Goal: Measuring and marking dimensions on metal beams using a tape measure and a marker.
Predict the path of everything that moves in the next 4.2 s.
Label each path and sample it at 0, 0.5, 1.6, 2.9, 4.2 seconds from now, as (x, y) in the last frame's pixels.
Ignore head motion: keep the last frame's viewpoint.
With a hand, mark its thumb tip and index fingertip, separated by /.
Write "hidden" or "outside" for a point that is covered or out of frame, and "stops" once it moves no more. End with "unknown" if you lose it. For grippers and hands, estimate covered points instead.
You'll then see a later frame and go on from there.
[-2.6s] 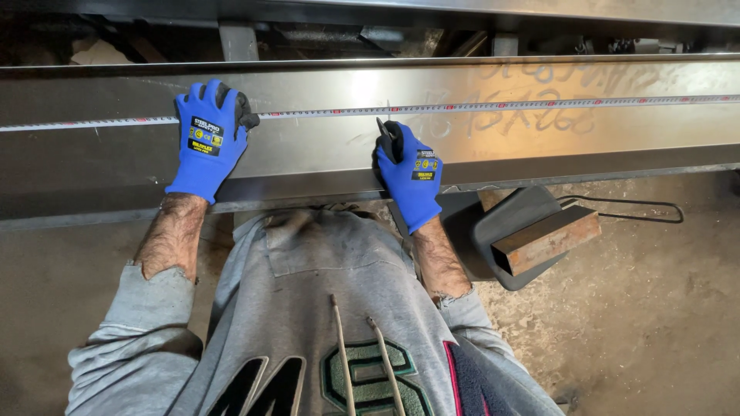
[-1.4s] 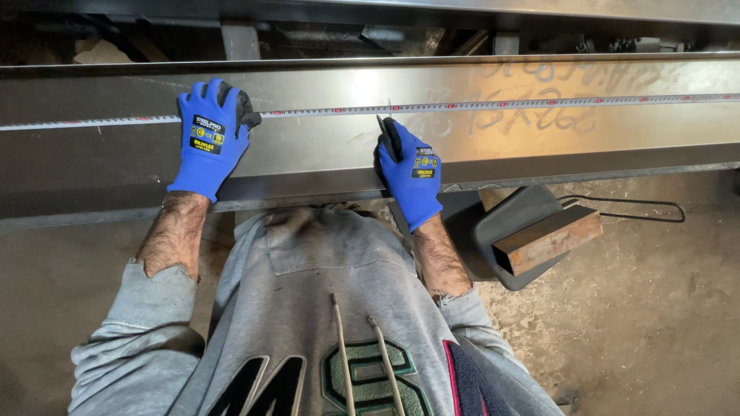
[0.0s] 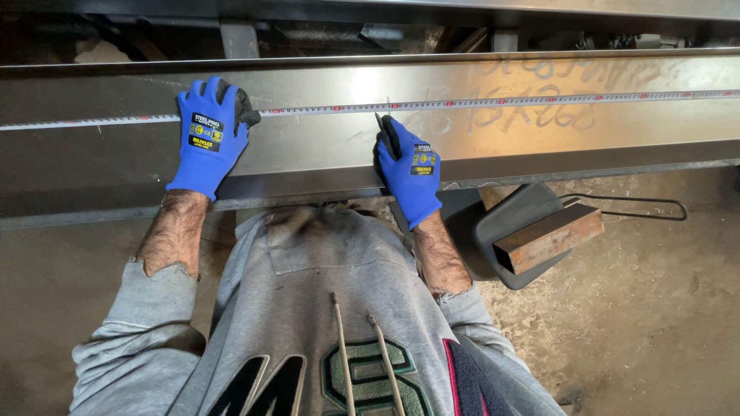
tape measure with white blade and black case: (370, 107) (370, 106) (389, 108) (208, 33) (307, 116)
thin dark marker: (384, 131) (384, 131) (425, 114) (349, 89) (362, 114)
left hand: (246, 126)/(238, 96) (246, 126)/(237, 95) (244, 121)/(240, 95) outside (124, 121)/(147, 120)
right hand: (379, 141)/(387, 119) (380, 141)/(388, 118) (438, 124)/(433, 110) (343, 109)/(360, 91) (381, 147)/(371, 124)

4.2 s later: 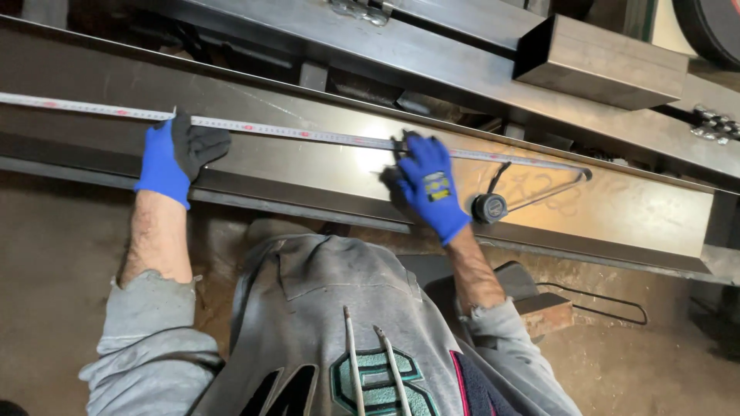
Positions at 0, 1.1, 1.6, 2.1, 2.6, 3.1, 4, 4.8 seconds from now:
tape measure with white blade and black case: (347, 140) (336, 127) (353, 127) (350, 131) (375, 134) (377, 137) (384, 137) (383, 138)
thin dark marker: (398, 148) (409, 161) (414, 162) (409, 166) (403, 170) (402, 173) (397, 161) (396, 161)
right hand: (408, 178)/(404, 158) (420, 165)/(420, 151) (422, 167)/(426, 156) (413, 172)/(418, 166) (409, 181)/(416, 172) (408, 184)/(414, 173) (391, 165)/(400, 158) (389, 167)/(400, 158)

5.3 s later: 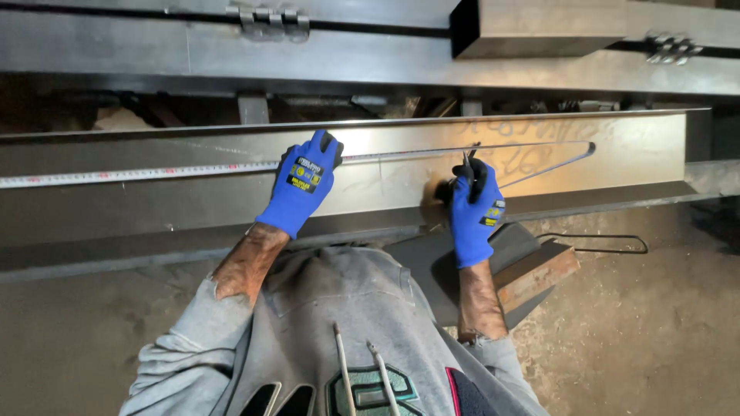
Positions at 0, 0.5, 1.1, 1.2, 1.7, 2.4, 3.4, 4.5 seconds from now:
tape measure with white blade and black case: (364, 158) (348, 155) (323, 146) (329, 146) (333, 146) (334, 144) (252, 141) (255, 145)
thin dark marker: (468, 165) (412, 155) (418, 147) (429, 144) (426, 151) (470, 129) (350, 137) (354, 140)
left hand: (334, 155)/(331, 146) (309, 173)/(311, 157) (169, 158)/(162, 142) (172, 160)/(166, 141) (303, 144)/(297, 141) (9, 177)/outside (38, 138)/(0, 111) (25, 158)/(7, 139)
right hand: (465, 173)/(471, 157) (418, 160)/(419, 146) (416, 155)/(417, 142) (429, 148)/(432, 139) (412, 151)/(427, 146) (463, 131)/(477, 123) (342, 141)/(356, 137) (346, 143)/(358, 141)

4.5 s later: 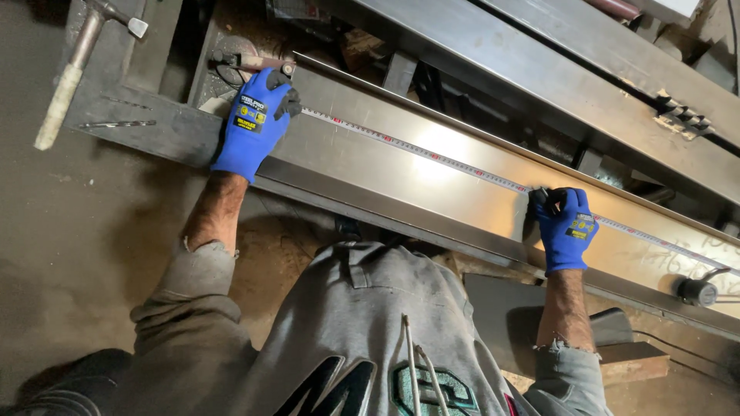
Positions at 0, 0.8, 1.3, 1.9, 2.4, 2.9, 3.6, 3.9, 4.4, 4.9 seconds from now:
tape measure with white blade and black case: (480, 173) (480, 172) (483, 174) (483, 175) (488, 178) (481, 184) (519, 194) (526, 204) (537, 215) (538, 213)
thin dark marker: (548, 198) (549, 196) (553, 197) (556, 198) (556, 201) (533, 202) (597, 215) (611, 222) (617, 235) (601, 233)
left hand: (292, 110)/(290, 91) (289, 110)/(295, 92) (313, 118)/(321, 112) (314, 122)/(325, 113) (318, 120)/(326, 111) (388, 171)/(397, 159) (426, 191)/(437, 174) (452, 203)/(468, 185) (474, 207)/(485, 205) (480, 198)/(487, 191)
right hand: (537, 196)/(553, 201) (540, 194)/(556, 201) (542, 192)/(556, 200) (548, 196)/(558, 204) (546, 197)/(562, 203) (523, 203)/(541, 206) (590, 220)/(609, 222) (602, 226)/(624, 230) (612, 239)/(629, 237) (597, 239)/(609, 232)

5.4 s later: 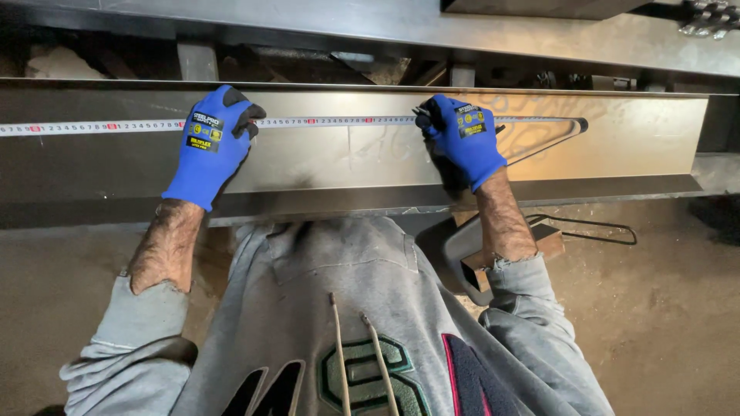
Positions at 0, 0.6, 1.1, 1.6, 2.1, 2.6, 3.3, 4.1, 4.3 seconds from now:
tape measure with white blade and black case: (335, 121) (331, 125) (327, 125) (308, 124) (312, 115) (334, 113) (327, 110) stops
thin dark marker: (422, 113) (426, 120) (432, 117) (436, 118) (479, 114) (376, 146) (325, 144) (320, 134) (405, 129)
left hand: (253, 128)/(259, 117) (254, 128)/(259, 120) (213, 126)/(210, 105) (57, 128)/(27, 108) (116, 128)/(114, 96) (141, 126)/(146, 95) (149, 123)/(150, 88) (149, 107)/(152, 84) (151, 104)/(152, 82)
right hand: (425, 128)/(432, 113) (431, 133)/(434, 115) (435, 133)/(439, 115) (435, 126)/(447, 120) (471, 118)/(486, 115) (366, 145)/(376, 138) (322, 148)/(331, 133) (316, 134)/(328, 122) (398, 125)/(410, 121)

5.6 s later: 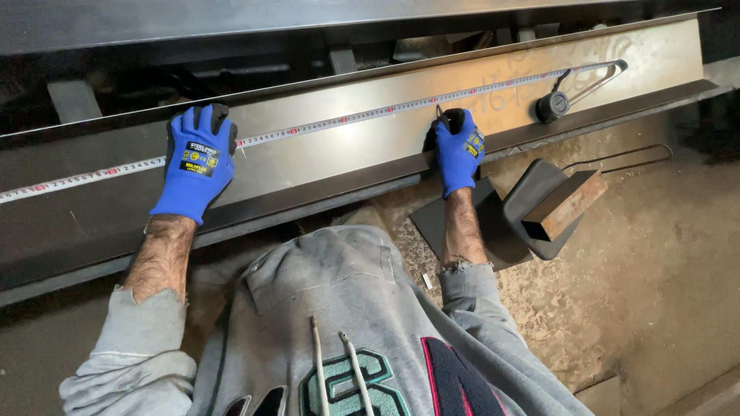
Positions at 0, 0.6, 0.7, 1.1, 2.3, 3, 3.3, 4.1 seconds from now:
tape measure with white blade and black case: (376, 112) (369, 116) (368, 115) (363, 118) (352, 123) (336, 109) stops
thin dark marker: (443, 118) (370, 142) (341, 153) (304, 158) (260, 163) (253, 150) (246, 149) (248, 136)
right hand: (439, 121)/(448, 117) (366, 147)/(374, 136) (338, 159)/(342, 145) (303, 165)/(306, 147) (255, 170)/(263, 150) (247, 158)/(256, 147) (241, 155)/(250, 145) (244, 142)/(253, 133)

